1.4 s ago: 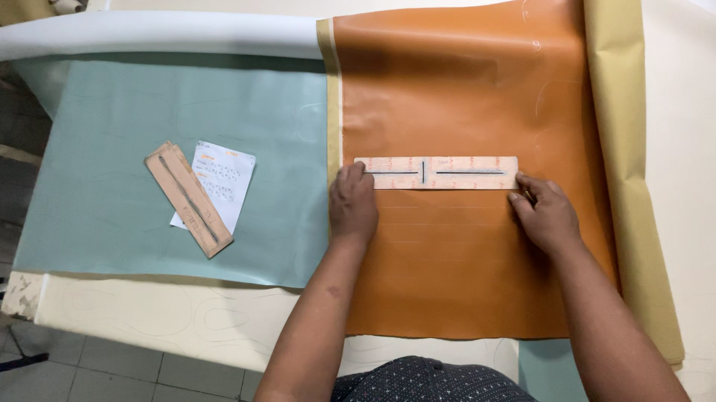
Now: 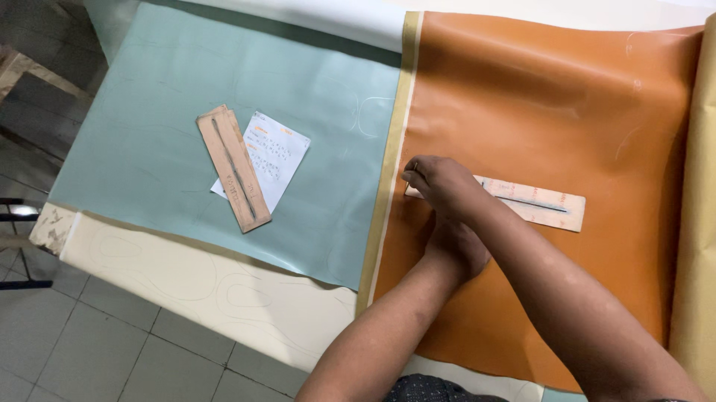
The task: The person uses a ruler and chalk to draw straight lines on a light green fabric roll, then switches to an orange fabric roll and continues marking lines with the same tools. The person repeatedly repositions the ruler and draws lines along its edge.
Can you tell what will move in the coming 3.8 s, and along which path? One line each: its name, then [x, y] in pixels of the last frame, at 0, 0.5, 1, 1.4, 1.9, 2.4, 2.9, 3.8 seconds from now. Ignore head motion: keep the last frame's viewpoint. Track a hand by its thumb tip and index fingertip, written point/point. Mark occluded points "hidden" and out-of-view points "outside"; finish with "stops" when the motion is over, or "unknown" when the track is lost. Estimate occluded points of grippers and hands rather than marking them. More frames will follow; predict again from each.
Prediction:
thin chalk marking pen: [407, 185] [417, 157] [550, 184] [596, 197] [589, 226] [578, 214] [499, 196] [465, 186]
left hand: [502, 234]/[501, 191] [492, 238]/[493, 193] [495, 242]/[498, 203] [493, 243]/[496, 204] [492, 241]/[495, 204] [492, 244]/[494, 205] [494, 245]/[492, 210] [493, 243]/[489, 206]
right hand: [406, 173]/[412, 175] [418, 153]/[419, 154] [550, 186]/[553, 183] [599, 196]/[603, 195] [598, 222]/[602, 223] [590, 212]/[591, 211] [502, 194]/[504, 193] [465, 187]/[468, 186]

